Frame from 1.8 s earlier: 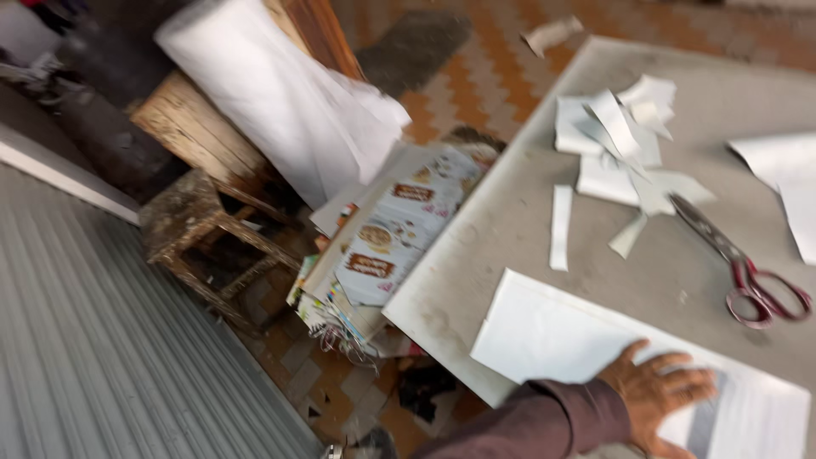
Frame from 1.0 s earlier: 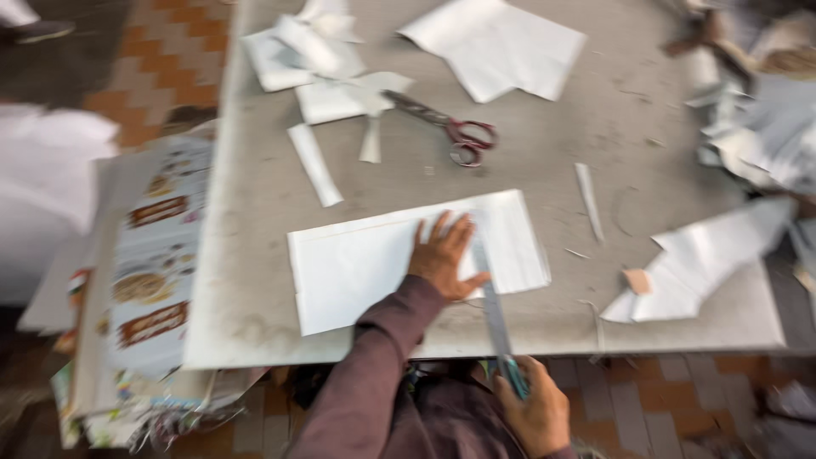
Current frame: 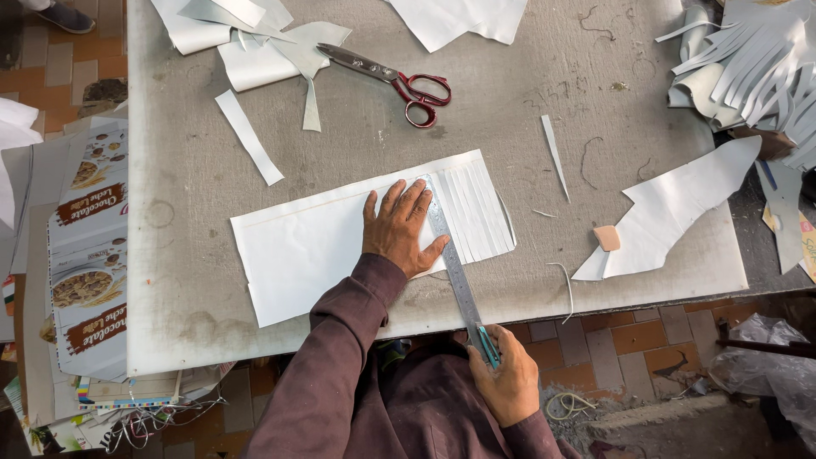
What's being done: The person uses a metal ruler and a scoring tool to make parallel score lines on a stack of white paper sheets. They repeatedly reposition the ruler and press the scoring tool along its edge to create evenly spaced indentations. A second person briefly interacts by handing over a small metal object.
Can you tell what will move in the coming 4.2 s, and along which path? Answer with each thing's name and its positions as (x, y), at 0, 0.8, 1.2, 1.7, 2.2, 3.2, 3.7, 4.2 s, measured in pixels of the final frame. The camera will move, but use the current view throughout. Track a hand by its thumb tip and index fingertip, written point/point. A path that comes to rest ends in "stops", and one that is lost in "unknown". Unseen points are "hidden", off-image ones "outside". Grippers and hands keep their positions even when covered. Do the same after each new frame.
teal utility knife: (487, 347) (487, 348) (501, 344) (558, 258) (568, 231) stops
steel ruler: (456, 274) (456, 275) (455, 276) (438, 277) stops
small oval metal buckle: hidden hidden hidden hidden (576, 9) (576, 9) (574, 10) (560, 56)
left hand: (445, 241)/(424, 194) (443, 245)/(425, 196) (443, 251)/(423, 194) (441, 256)/(424, 194) (441, 259)/(422, 200) (444, 255)/(424, 199) stops
right hand: (472, 349)/(486, 328) (469, 353)/(484, 331) (480, 347)/(505, 325) (543, 271)/(560, 243) (546, 244)/(559, 218) (545, 35)/(543, 33) (581, 13)/(576, 6) (574, 58)/(568, 66)

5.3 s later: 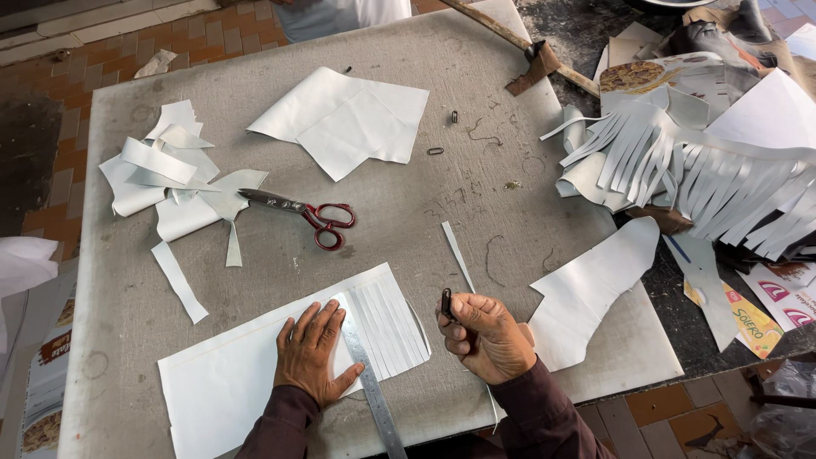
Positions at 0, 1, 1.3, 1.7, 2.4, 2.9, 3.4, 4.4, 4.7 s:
small oval metal buckle: (446, 303) (447, 343) (447, 343) (447, 343) (447, 343) (447, 343) (447, 343) hidden hidden
right hand: (459, 299)/(453, 312) (468, 336)/(460, 325) (455, 340)/(450, 328) (454, 340)/(452, 329) (452, 342)/(450, 332) (451, 341)/(447, 332) (445, 353)/(440, 344) (591, 311)/(595, 305) (619, 306)/(626, 297)

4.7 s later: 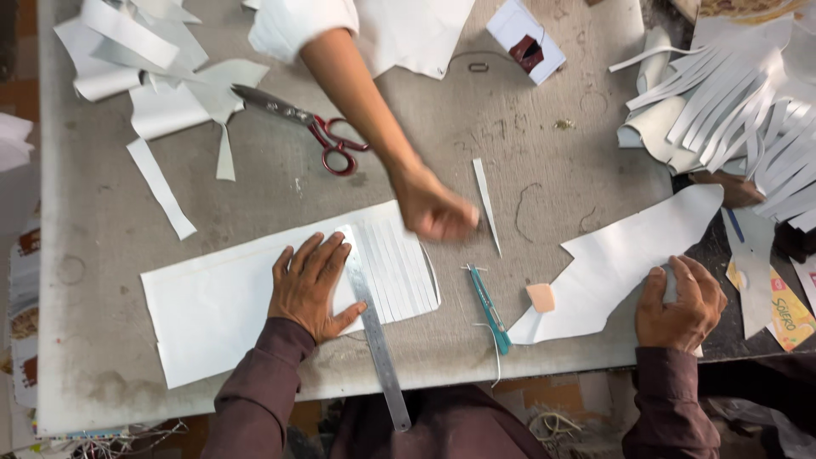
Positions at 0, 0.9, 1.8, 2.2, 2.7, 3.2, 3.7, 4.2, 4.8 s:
right hand: (657, 275)/(667, 267) (656, 252)/(690, 242) stops

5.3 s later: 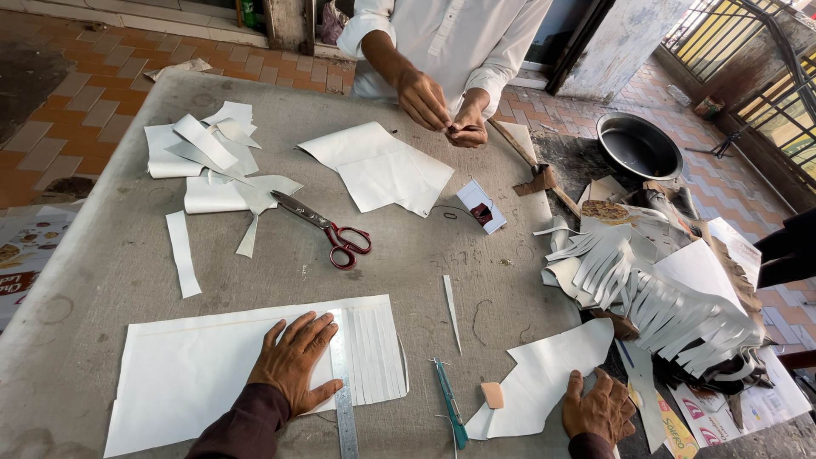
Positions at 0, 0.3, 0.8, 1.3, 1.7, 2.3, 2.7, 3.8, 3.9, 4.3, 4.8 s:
small oval metal buckle: hidden hidden hidden hidden hidden hidden hidden (452, 254) (453, 258) (447, 272) (428, 258)
right hand: (574, 373)/(599, 371) (574, 374)/(598, 372) (572, 374)/(598, 372) (573, 375)/(598, 372) (575, 375)/(599, 372) (576, 374)/(600, 373) (575, 375)/(603, 373) (480, 251)/(455, 247) (481, 247)/(453, 247) (459, 266)/(444, 258) (423, 259)/(418, 257)

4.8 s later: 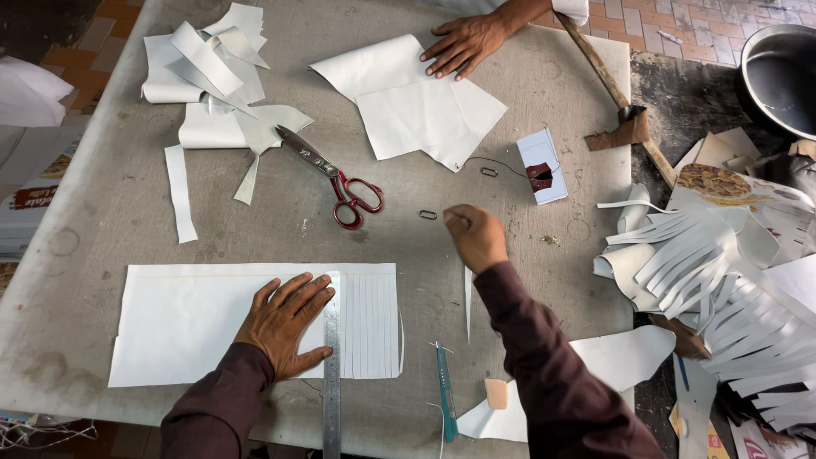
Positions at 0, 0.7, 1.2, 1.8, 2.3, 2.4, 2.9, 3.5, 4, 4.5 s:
small oval metal buckle: (428, 214) hidden hidden (484, 305) (490, 331) (488, 332) (489, 343) (495, 348) (490, 353) (499, 349)
small oval metal buckle: (459, 218) hidden hidden (478, 290) (484, 317) (482, 320) (483, 333) (492, 341) (486, 348) (493, 343)
small oval metal buckle: (488, 171) (488, 171) (483, 167) (491, 304) (499, 330) (496, 333) (497, 343) (503, 349) (496, 355) (506, 350)
right hand: (451, 220)/(447, 215) (495, 171)/(492, 158) (484, 164)/(486, 165) (533, 291)/(481, 274) (497, 338)/(484, 298) (491, 340)/(483, 303) (497, 349)/(486, 319) (498, 354)/(495, 331) (494, 358)/(489, 336) (505, 355)/(497, 330)

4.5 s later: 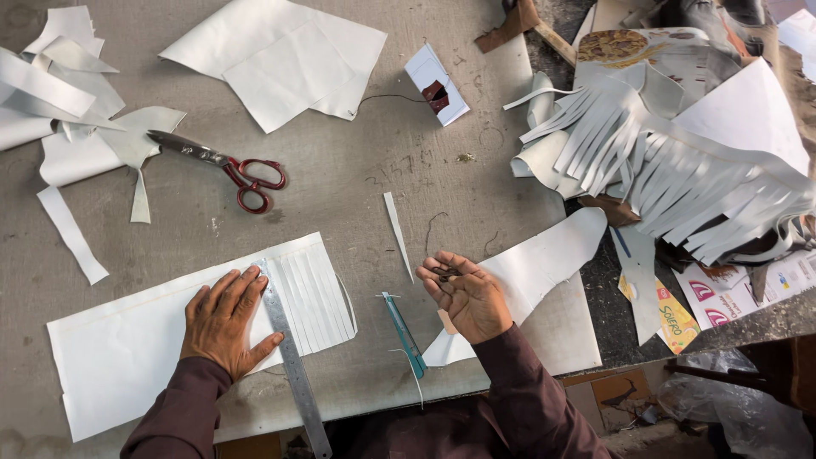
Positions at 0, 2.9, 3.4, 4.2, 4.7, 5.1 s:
steel ruler: (292, 362) (292, 362) (292, 362) (292, 362) (308, 357) (311, 355)
right hand: (454, 277)/(440, 257) outside outside outside (343, 433)/(349, 430) (344, 445)/(343, 437)

